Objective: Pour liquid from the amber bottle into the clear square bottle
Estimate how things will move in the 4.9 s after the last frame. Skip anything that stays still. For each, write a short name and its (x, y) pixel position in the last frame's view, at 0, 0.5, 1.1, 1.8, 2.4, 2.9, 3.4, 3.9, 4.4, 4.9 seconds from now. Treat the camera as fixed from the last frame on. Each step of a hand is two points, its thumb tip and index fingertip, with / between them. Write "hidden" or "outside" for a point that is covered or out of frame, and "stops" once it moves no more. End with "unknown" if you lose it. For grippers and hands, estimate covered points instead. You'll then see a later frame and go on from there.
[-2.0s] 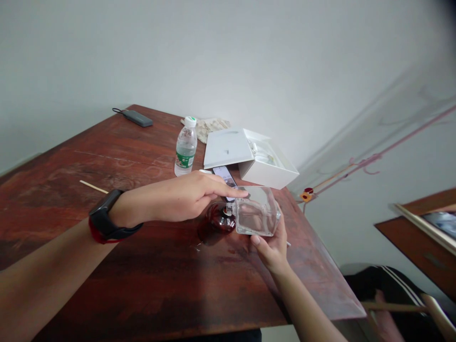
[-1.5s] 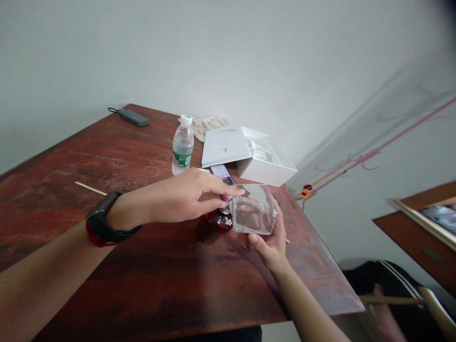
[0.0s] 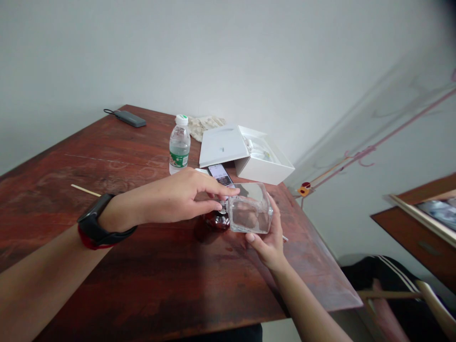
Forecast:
right hand: (246, 235)/(262, 193) (246, 235)/(262, 194) (246, 235)/(263, 194) (247, 235)/(263, 219) (250, 235)/(263, 216) (248, 235)/(262, 214) (251, 237)/(263, 216) (252, 238)/(264, 218) (253, 238)/(264, 216) (254, 238)/(265, 214)

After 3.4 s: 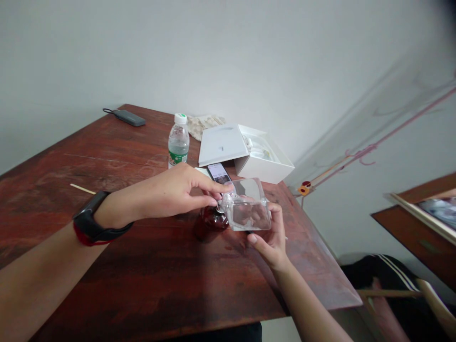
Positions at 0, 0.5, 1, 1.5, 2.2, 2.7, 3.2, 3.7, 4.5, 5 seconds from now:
right hand: (249, 236)/(262, 215) (250, 236)/(263, 217) (251, 236)/(263, 214) (252, 236)/(263, 212) (269, 241)/(265, 202) (270, 239)/(265, 200) stops

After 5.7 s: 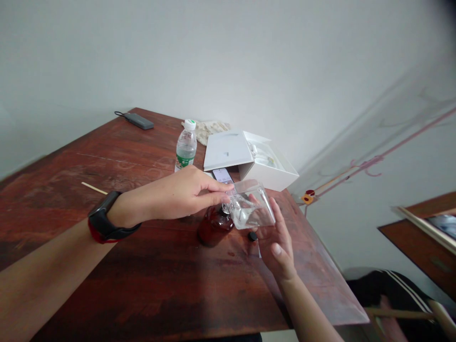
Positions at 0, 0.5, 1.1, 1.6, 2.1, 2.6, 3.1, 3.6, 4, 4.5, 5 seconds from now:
right hand: (273, 242)/(270, 199) (271, 245)/(272, 198) (271, 245)/(269, 196) (271, 244)/(268, 197) (265, 251)/(269, 195) (255, 249)/(268, 195) (252, 241)/(271, 196) (251, 248)/(270, 198) (252, 248)/(271, 196) (252, 252)/(273, 198) (252, 253)/(271, 197)

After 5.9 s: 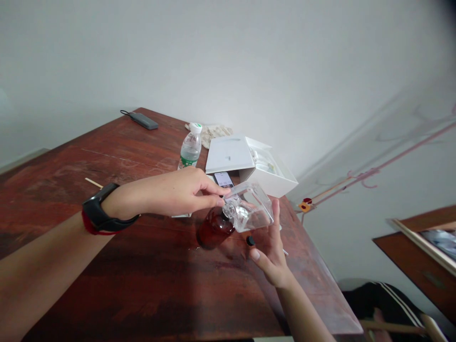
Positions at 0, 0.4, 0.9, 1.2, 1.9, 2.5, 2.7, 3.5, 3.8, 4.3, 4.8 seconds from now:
left hand: (228, 204)/(233, 206) (228, 206)/(235, 207) (226, 206)/(234, 207) (228, 206)/(231, 209) (226, 207)/(229, 212) (223, 205)/(227, 206) (222, 206)/(230, 205) (223, 208)/(229, 211) (220, 208)/(227, 211) (218, 210)/(223, 215) (215, 211)/(223, 217)

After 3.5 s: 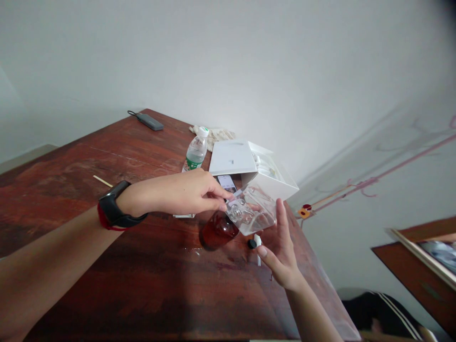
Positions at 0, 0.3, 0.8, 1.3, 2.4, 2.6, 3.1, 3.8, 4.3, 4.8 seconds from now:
clear square glass bottle: (254, 210) (253, 211) (253, 211) (253, 212) (253, 211) (254, 211) (253, 208) (261, 218) (270, 227) (258, 244)
left hand: (230, 210)/(235, 213) (227, 209)/(233, 213) (226, 211)/(229, 217) (223, 212)/(229, 219) (223, 213)/(233, 215) (224, 214)/(233, 215) (222, 211)/(233, 211) (247, 214)/(254, 205) (260, 231)/(270, 209) (249, 257)/(272, 207)
right hand: (257, 249)/(280, 200) (257, 248)/(280, 200) (257, 247)/(278, 199) (258, 249)/(277, 200) (256, 246)/(278, 198) (257, 245)/(278, 197) (257, 243)/(274, 197) (262, 238)/(275, 216) (266, 246)/(269, 223) (236, 285)/(260, 232)

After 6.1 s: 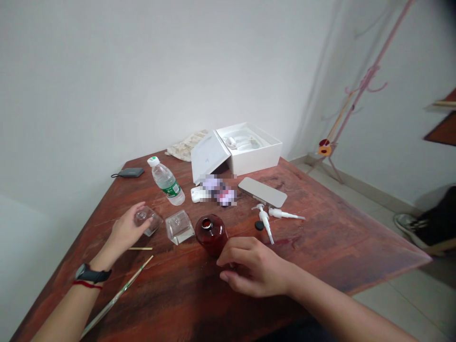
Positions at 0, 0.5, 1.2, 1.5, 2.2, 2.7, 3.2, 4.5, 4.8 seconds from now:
left hand: (151, 217)/(145, 204) (171, 293)/(183, 272) outside/(263, 307) (246, 311)/(258, 298) (259, 329)/(278, 296) outside/(276, 294) (236, 309)/(274, 289) (184, 242)/(170, 215) (186, 238)/(173, 219)
right hand: (223, 280)/(218, 276) (214, 331)/(209, 303) outside/(198, 314) outside/(204, 314) outside/(222, 312) outside/(226, 311) outside/(200, 313) (218, 304)/(212, 299) (220, 302)/(210, 297)

